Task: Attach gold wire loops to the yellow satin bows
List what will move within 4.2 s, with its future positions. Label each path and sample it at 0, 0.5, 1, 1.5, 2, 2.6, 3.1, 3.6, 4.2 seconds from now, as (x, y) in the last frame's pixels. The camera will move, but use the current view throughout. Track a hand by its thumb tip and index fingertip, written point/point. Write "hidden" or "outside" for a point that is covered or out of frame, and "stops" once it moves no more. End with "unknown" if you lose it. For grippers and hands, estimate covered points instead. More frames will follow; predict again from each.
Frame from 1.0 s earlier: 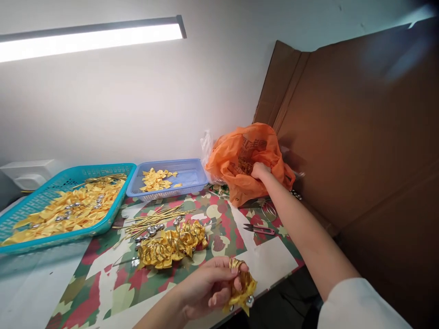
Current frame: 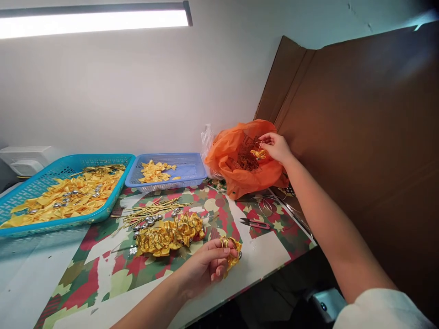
bunch of yellow bows on gold loops: (231, 250) (231, 250) (229, 245) (231, 236) (231, 240) (220, 237) (236, 249) (234, 262) (230, 253)
yellow satin bow with gold loop: (258, 154) (254, 160) (255, 160) (239, 230) (240, 242) (302, 285) (306, 297) (253, 288) (247, 276)
left hand: (234, 252)/(232, 250) (233, 248)/(230, 248) (231, 244)/(229, 244) (232, 233)/(233, 237) (238, 244)/(233, 242) (232, 240)/(230, 240) (247, 260)/(243, 254) (257, 286)/(250, 272) (248, 269)/(241, 264)
right hand: (260, 145)/(257, 140) (261, 151)/(255, 151) (256, 150)/(254, 150) (238, 220)/(237, 220) (238, 229)/(236, 229) (303, 253)/(292, 262) (309, 273)/(294, 274) (278, 257)/(238, 250) (264, 265)/(248, 253)

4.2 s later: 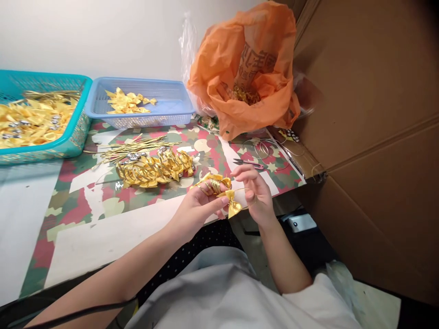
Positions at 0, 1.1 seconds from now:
yellow satin bow with gold loop: (232, 203) (232, 190)
right hand: (250, 193)/(234, 185) (234, 180)/(231, 182)

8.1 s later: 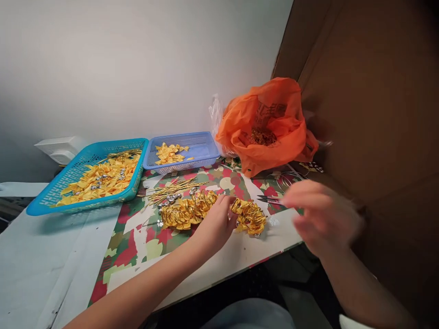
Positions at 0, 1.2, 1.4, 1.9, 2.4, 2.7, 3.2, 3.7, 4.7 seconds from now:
left hand: (234, 215)/(239, 205) (243, 210)/(243, 199) (243, 207)/(240, 199) (245, 211)/(238, 198) (244, 210)/(239, 198) (243, 209)/(237, 197) stops
right hand: (279, 215)/(272, 204) (247, 204)/(247, 201) (246, 205)/(249, 201) (243, 204)/(248, 200) (243, 206)/(246, 202) (244, 207)/(246, 200) (251, 204)/(249, 200) (248, 203)/(255, 203) (244, 206)/(246, 204)

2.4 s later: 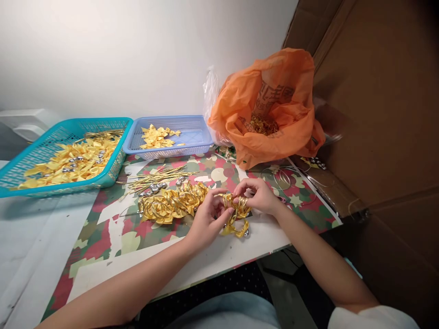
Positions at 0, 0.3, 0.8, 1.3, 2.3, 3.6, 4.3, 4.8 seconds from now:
left hand: (233, 207)/(229, 193) (232, 206)/(227, 191) (231, 206)/(228, 191) (231, 205)/(228, 192) (230, 204)/(229, 189) (240, 201)/(233, 181) (240, 194)/(230, 180) (242, 192)/(232, 179)
right hand: (232, 202)/(236, 197) (233, 203)/(237, 196) (242, 200)/(240, 196) (239, 200)/(247, 200) (234, 202)/(236, 200) (238, 218)/(239, 221) (252, 213)/(251, 216) (243, 214)/(245, 215)

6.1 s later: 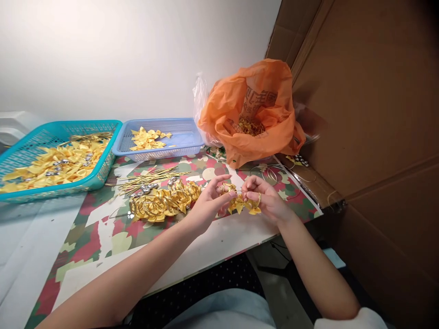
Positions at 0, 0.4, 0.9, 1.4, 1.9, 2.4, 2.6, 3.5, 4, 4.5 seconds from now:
bunch of yellow bows on gold loops: (237, 200) (238, 201) (233, 200) (232, 202) (234, 210) (231, 211) (231, 207) (227, 201) (221, 195) (221, 197)
yellow satin bow with gold loop: hidden hidden hidden hidden hidden hidden (252, 109) (235, 198) (234, 200) (237, 200)
left hand: (239, 192)/(233, 177) (237, 196)/(235, 184) (232, 193)/(228, 182) (245, 215)/(235, 189) (240, 207)/(235, 195) (235, 207)/(232, 198) (234, 203)/(232, 196) (229, 193)/(234, 191) (239, 205)/(240, 197) (238, 206)/(242, 198)
right hand: (247, 194)/(250, 189) (245, 193)/(248, 190) (245, 195)/(247, 191) (238, 199)/(238, 194) (253, 128)/(250, 126) (248, 119)/(248, 119) (254, 103)/(252, 101) (234, 178)/(235, 174) (245, 184)/(244, 182) (251, 189)/(250, 188)

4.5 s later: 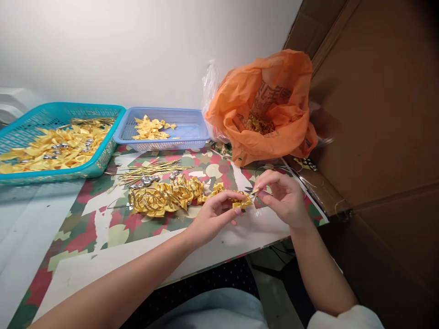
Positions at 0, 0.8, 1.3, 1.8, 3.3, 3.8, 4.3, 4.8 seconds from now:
bunch of yellow bows on gold loops: (225, 196) (235, 200) (232, 203) (229, 204) stops
left hand: (243, 208)/(247, 200) (240, 207)/(238, 185) (221, 220)/(228, 188) (217, 204)/(219, 186) (222, 207)/(220, 182) (226, 211)/(217, 180) (229, 213)/(218, 179) (227, 210)/(221, 179)
right hand: (258, 192)/(258, 191) (246, 196)/(240, 190) (241, 198)/(237, 194) (242, 196)/(241, 197) (240, 198)/(240, 200) (240, 199)/(240, 200) (240, 201)/(239, 203) (229, 205)/(225, 193)

